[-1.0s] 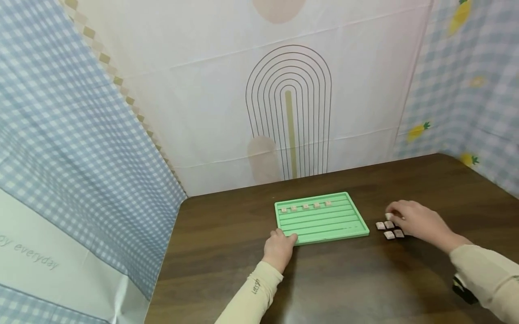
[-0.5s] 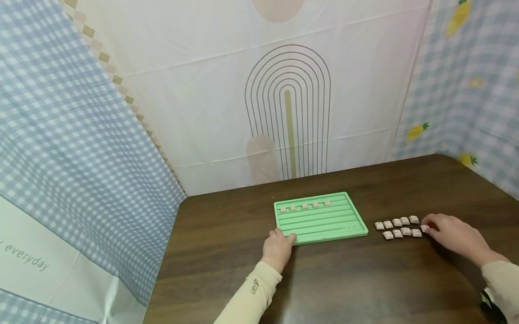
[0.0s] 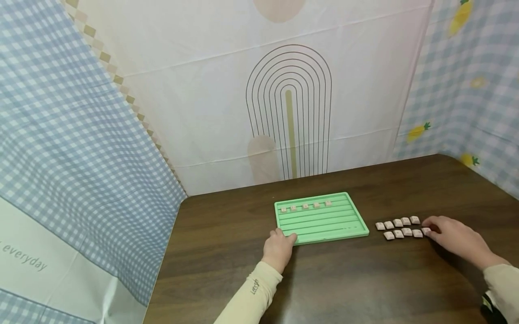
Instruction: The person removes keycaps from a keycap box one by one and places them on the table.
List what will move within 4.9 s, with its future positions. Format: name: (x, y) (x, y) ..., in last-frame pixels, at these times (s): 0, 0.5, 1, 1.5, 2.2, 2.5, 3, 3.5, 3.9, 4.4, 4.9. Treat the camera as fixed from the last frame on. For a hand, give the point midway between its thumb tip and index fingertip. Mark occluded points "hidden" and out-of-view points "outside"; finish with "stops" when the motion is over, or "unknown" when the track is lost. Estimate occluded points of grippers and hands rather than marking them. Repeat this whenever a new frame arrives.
pale pink keycap: (328, 203) (328, 203) (328, 203) (327, 205) (358, 211) (386, 236) (393, 247) stops
right hand: (426, 230) (382, 204) (328, 203) (327, 204) (359, 212) (384, 236) (391, 244) (382, 231) (338, 209) (315, 206) (315, 207)

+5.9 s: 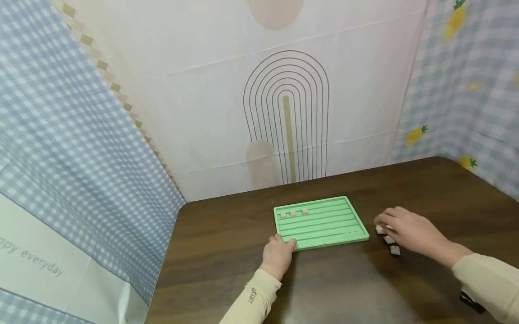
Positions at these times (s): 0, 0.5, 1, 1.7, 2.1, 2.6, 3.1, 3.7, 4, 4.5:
pale pink keycap: (379, 229) (405, 250) stops
pale pink keycap: (305, 212) (305, 212) (305, 212) (305, 212) (305, 212) (306, 211) (314, 210) (396, 224) (416, 242) (419, 250)
right hand: (380, 228) (403, 251) (405, 248) (333, 206) (307, 210) (305, 213) (315, 210) (393, 226) (413, 244) (416, 251)

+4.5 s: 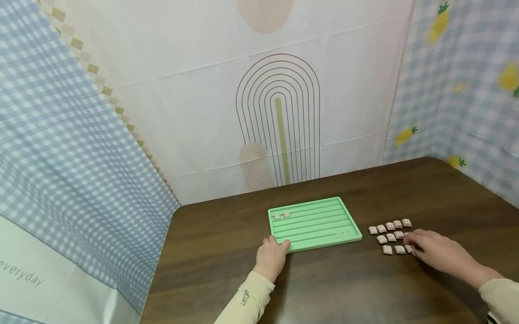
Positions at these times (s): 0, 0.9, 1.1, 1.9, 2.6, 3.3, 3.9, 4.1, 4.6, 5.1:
pale pink keycap: (287, 215) (287, 215) (287, 215) (286, 214) (292, 209) (379, 224) (422, 247) stops
right hand: (407, 250) (344, 219) (315, 216) (287, 214) (291, 211) (377, 225) (420, 247) (419, 248) (392, 226) (327, 215)

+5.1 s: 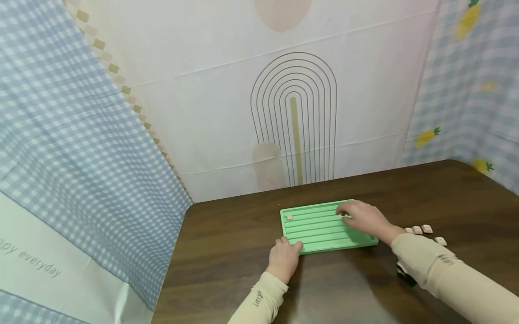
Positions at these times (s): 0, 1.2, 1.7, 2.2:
pale pink keycap: (289, 217) (289, 216) (298, 214) (360, 223)
right hand: (341, 217) (289, 217) (298, 216) (356, 223)

